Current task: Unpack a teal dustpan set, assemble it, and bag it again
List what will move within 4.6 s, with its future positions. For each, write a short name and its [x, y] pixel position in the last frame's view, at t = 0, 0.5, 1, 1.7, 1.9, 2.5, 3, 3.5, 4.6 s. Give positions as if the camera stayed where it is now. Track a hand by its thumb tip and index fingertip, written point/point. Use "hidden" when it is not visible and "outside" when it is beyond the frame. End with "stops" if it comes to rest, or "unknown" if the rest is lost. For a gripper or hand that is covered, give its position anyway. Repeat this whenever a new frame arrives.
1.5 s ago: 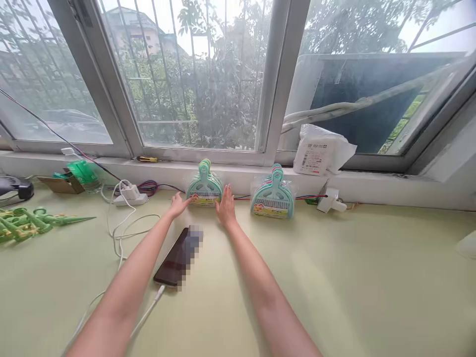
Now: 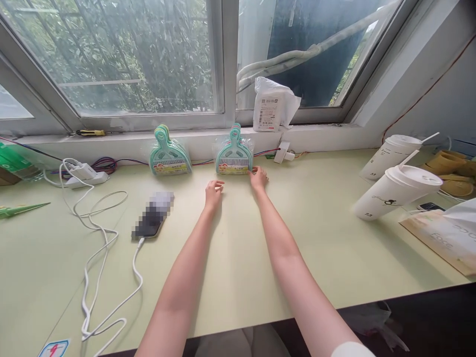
teal dustpan: [234, 157] [221, 171] [209, 173] [216, 172] [217, 174] [216, 176] [213, 175] [214, 185] [230, 197]
small teal brush: [234, 160] [222, 174] [211, 175] [217, 174] [218, 177] [217, 179] [215, 178] [216, 188] [233, 201]
colorful paper label: [234, 170] [225, 185] [214, 185] [220, 183] [221, 185] [220, 188] [218, 188] [221, 199] [241, 214]
clear plastic bag: [234, 158] [222, 174] [211, 176] [217, 175] [217, 178] [216, 180] [214, 179] [215, 191] [232, 205]
left hand: [221, 188]/[225, 185] [210, 178]/[203, 175] [198, 178]/[201, 176] [201, 177]/[204, 174] [203, 177]/[207, 175] [204, 177]/[208, 176] [203, 177]/[205, 176] [211, 193]/[205, 187] [224, 212]/[221, 194]
right hand: [250, 171]/[253, 170] [241, 174]/[239, 172] [238, 173]/[235, 166] [242, 171]/[237, 166] [236, 174]/[234, 168] unknown

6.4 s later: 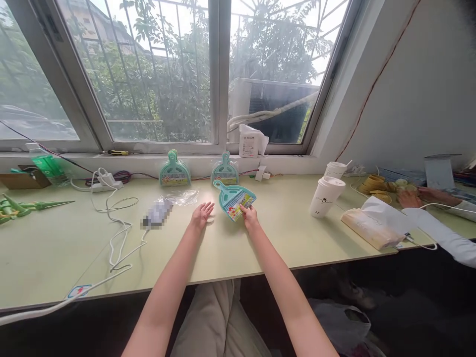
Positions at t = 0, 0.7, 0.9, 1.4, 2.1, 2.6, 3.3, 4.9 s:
teal dustpan: [234, 198] [228, 202] [219, 202] [234, 208] [219, 216] [219, 216] [241, 221] [215, 195]
small teal brush: [236, 200] [229, 204] [221, 206] [230, 215] [259, 220] [258, 221] [242, 222] [217, 197]
colorful paper label: [240, 207] [235, 209] [244, 205] [280, 213] stops
left hand: [206, 202]/[204, 199] [221, 204]/[224, 205] [213, 204]/[213, 203] [226, 205]/[227, 207] [201, 206]/[202, 207] [203, 209]/[202, 213] [221, 217]/[227, 216] [209, 195]/[210, 195]
right hand: [238, 207]/[243, 204] [234, 207]/[237, 205] [245, 203]/[242, 209] [235, 204]/[235, 202] [251, 208]/[254, 206] [250, 213]/[251, 207] [231, 217]/[230, 211] [262, 208]/[255, 201]

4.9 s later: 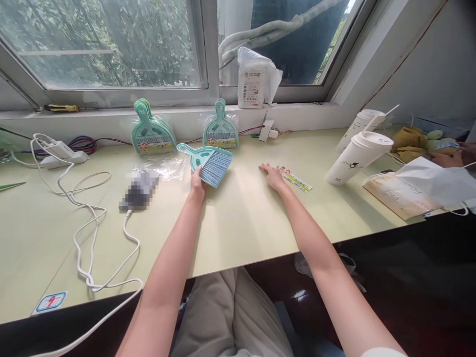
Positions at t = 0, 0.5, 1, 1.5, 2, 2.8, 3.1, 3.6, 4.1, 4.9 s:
teal dustpan: [210, 163] [216, 165] [220, 166] [227, 165] [228, 164] [243, 159] [242, 166] [237, 173] [233, 175] [230, 166]
small teal brush: [212, 165] [218, 168] [221, 169] [228, 167] [229, 166] [243, 159] [242, 167] [237, 173] [234, 175] [231, 167]
colorful paper label: [295, 179] [273, 173] [256, 163] [232, 174] [234, 172] [248, 164] [248, 168] [245, 174] [241, 176] [235, 171]
clear plastic bag: [168, 168] [168, 168] [168, 168] [168, 168] [168, 168] [203, 172] [207, 172] [185, 174] [185, 173] [212, 156]
left hand: [201, 163]/[202, 162] [209, 165]/[206, 164] [216, 167]/[212, 164] [226, 172]/[220, 166] [226, 176]/[222, 165] [200, 179]/[206, 178] [223, 182]/[217, 173] [198, 182]/[203, 178] [191, 179]/[199, 176] [223, 173]/[226, 161]
right hand: [269, 176]/[259, 166] [258, 174]/[249, 170] [258, 162]/[255, 162] [229, 178]/[230, 166] [238, 171]/[240, 165] [252, 167]/[252, 163] [252, 171]/[252, 166] [250, 176]/[248, 171] [246, 177]/[245, 172] [238, 173]/[239, 168]

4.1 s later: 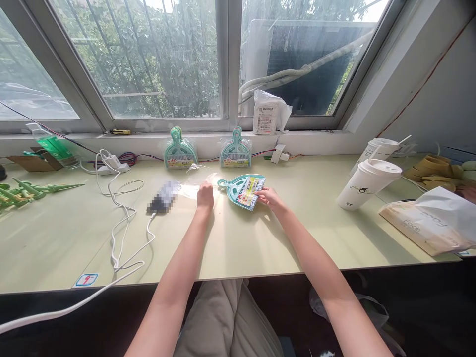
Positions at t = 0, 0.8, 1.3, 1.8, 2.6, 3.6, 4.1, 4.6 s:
teal dustpan: [244, 190] [241, 182] [240, 173] [239, 172] [241, 164] [243, 170] [245, 173] [245, 176]
small teal brush: [245, 190] [242, 183] [242, 175] [241, 176] [244, 169] [245, 173] [247, 176] [247, 178]
colorful paper label: [250, 191] [244, 186] [246, 181] [249, 186] [252, 184] [253, 181] [255, 180] [256, 185]
clear plastic bag: [202, 186] [227, 172] [227, 164] [226, 162] [232, 157] [233, 165] [235, 170] [236, 173]
left hand: [207, 191]/[214, 189] [235, 188]/[238, 177] [225, 177]/[228, 175] [233, 182]/[226, 175] [236, 181]/[230, 171] [237, 181]/[232, 176] [243, 182]/[240, 178] [248, 190]/[238, 181]
right hand: [256, 194]/[255, 189] [248, 189]/[249, 184] [250, 185]/[252, 180] [245, 185]/[248, 181] [249, 181]/[246, 178] [250, 178]/[253, 183] stops

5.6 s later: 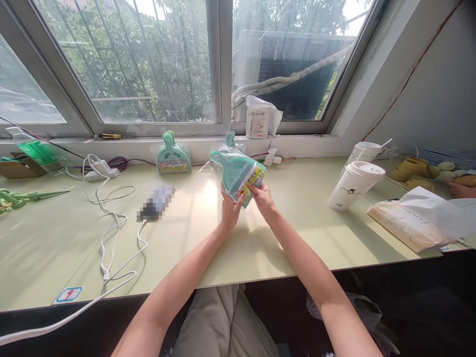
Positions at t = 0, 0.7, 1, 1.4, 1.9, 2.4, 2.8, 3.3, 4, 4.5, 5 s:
teal dustpan: [239, 174] [244, 173] [244, 175] [244, 174] [242, 176] [237, 177] [224, 177] [228, 185] [232, 193] [237, 190] [236, 178]
small teal brush: [241, 177] [246, 175] [245, 177] [245, 176] [243, 178] [238, 179] [227, 180] [230, 187] [232, 195] [237, 192] [236, 181]
colorful paper label: [249, 184] [252, 184] [251, 183] [250, 183] [248, 183] [242, 184] [229, 184] [231, 189] [232, 197] [238, 198] [236, 190]
clear plastic bag: [233, 170] [240, 170] [241, 172] [242, 172] [241, 175] [237, 177] [226, 180] [230, 188] [232, 194] [237, 191] [236, 179]
left hand: [244, 195]/[226, 180] [245, 191]/[243, 183] [250, 196]/[248, 189] [249, 195]/[247, 188] [244, 194]/[243, 188] [237, 193]/[237, 189] [221, 190]/[224, 186] [221, 193]/[221, 187] [223, 194]/[225, 191] [229, 197]/[227, 188] [224, 194]/[223, 186]
right hand: [248, 183]/[251, 181] [250, 183]/[252, 181] [251, 182]/[253, 181] [250, 182]/[252, 180] [246, 185]/[250, 183] [248, 181]/[248, 187] [256, 190]/[248, 185] [260, 190]/[259, 179] [250, 191]/[250, 195] [252, 192]/[255, 185] [251, 188]/[253, 185]

